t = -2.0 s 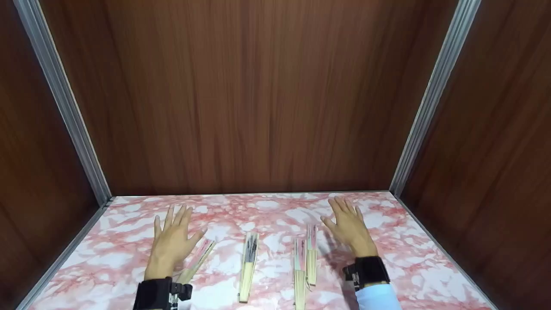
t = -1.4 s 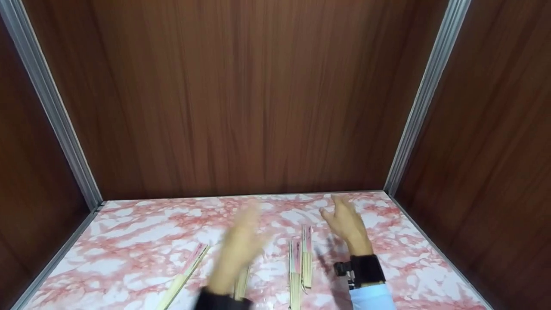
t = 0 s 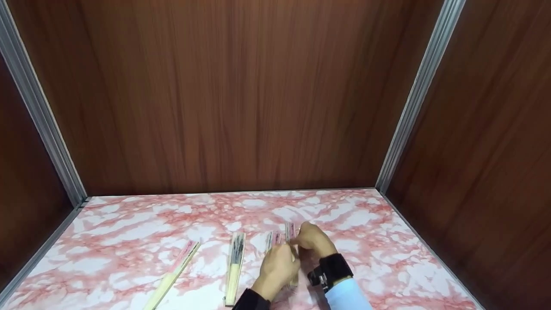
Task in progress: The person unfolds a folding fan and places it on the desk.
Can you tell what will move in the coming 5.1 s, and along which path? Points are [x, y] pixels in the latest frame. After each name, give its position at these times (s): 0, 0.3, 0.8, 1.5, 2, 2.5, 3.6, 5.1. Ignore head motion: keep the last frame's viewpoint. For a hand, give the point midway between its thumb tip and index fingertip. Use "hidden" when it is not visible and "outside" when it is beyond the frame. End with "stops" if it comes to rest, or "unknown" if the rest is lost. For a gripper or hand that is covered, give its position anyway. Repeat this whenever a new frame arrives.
pink bamboo folding fan: [291, 245] [291, 242] [287, 243] [291, 227] [272, 217] [263, 212] [257, 192] [256, 175]
right hand: [298, 239] [295, 226] [291, 233] [297, 214] [277, 202] [268, 208] [285, 199] [294, 196]

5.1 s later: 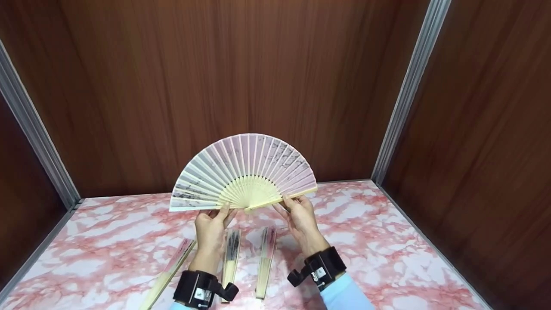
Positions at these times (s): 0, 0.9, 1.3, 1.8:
pink bamboo folding fan: [247, 171] [247, 175] [249, 178] [282, 180]
left hand: [231, 198] [247, 201] [249, 203] [265, 190]
right hand: [287, 190] [288, 191] [274, 200] [288, 196]

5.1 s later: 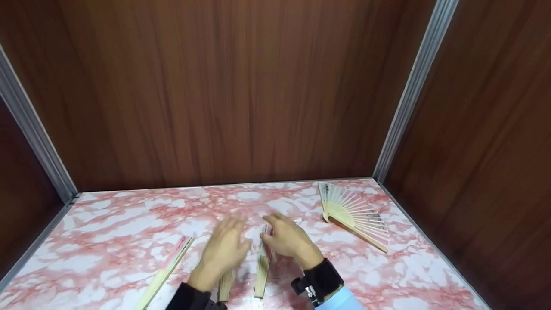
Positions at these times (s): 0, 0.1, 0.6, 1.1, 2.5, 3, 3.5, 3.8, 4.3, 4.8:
pink bamboo folding fan: [263, 262] [263, 262] [263, 260] [266, 260] [254, 251] [249, 253] [249, 226] [246, 223] [252, 217] [252, 217]
left hand: [253, 225] [258, 233] [271, 259] [266, 259] [261, 238] [257, 238] [251, 214] [249, 210] [255, 212] [254, 214]
right hand: [268, 222] [268, 229] [273, 250] [267, 251] [261, 234] [258, 233] [263, 213] [252, 217] [257, 212] [257, 213]

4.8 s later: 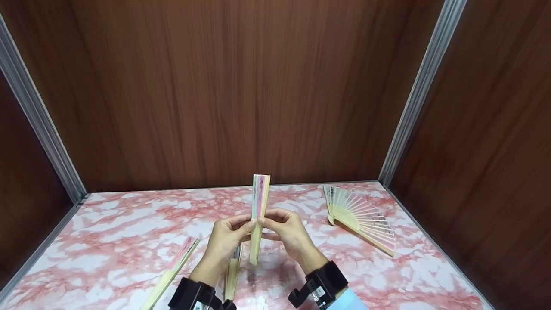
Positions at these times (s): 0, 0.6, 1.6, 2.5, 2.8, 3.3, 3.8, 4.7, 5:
pink bamboo folding fan: [257, 219] [257, 215] [258, 204] [258, 199] [258, 198] [257, 193] [258, 189] [255, 180] [253, 175]
left hand: [259, 215] [257, 215] [248, 211] [245, 209] [245, 209] [241, 209] [240, 206] [233, 201] [230, 201]
right hand: [263, 214] [265, 212] [275, 209] [282, 206] [284, 205] [287, 202] [292, 201] stops

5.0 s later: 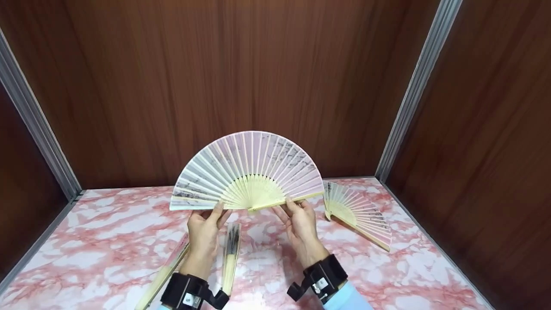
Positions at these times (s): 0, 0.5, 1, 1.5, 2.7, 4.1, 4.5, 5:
pink bamboo folding fan: [250, 171] [257, 175] [257, 176] [256, 178] [278, 194] [284, 221] stops
left hand: [226, 197] [233, 199] [232, 199] [233, 200] [257, 199] [260, 213] stops
right hand: [292, 194] [294, 195] [277, 199] [274, 198] [278, 212] [278, 228] stops

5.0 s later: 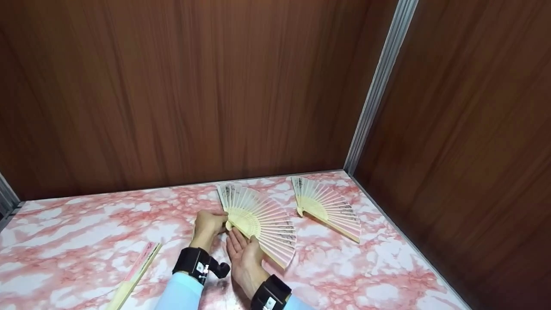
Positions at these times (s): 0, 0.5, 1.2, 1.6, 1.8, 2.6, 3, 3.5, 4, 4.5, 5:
dark-patterned bamboo folding fan: [191, 268] [191, 268] [191, 268] [191, 268] [191, 268] [191, 268] [185, 266] [179, 265] [180, 265] [184, 250] [199, 236]
left hand: [232, 214] [236, 208] [227, 190] [195, 177] [177, 187] [194, 240] [198, 262] [185, 260] [187, 265] [194, 249] [209, 232]
right hand: [251, 230] [252, 226] [258, 219] [272, 186] [246, 188] [201, 244] [200, 256] [199, 267] [204, 264] [211, 235] [213, 223]

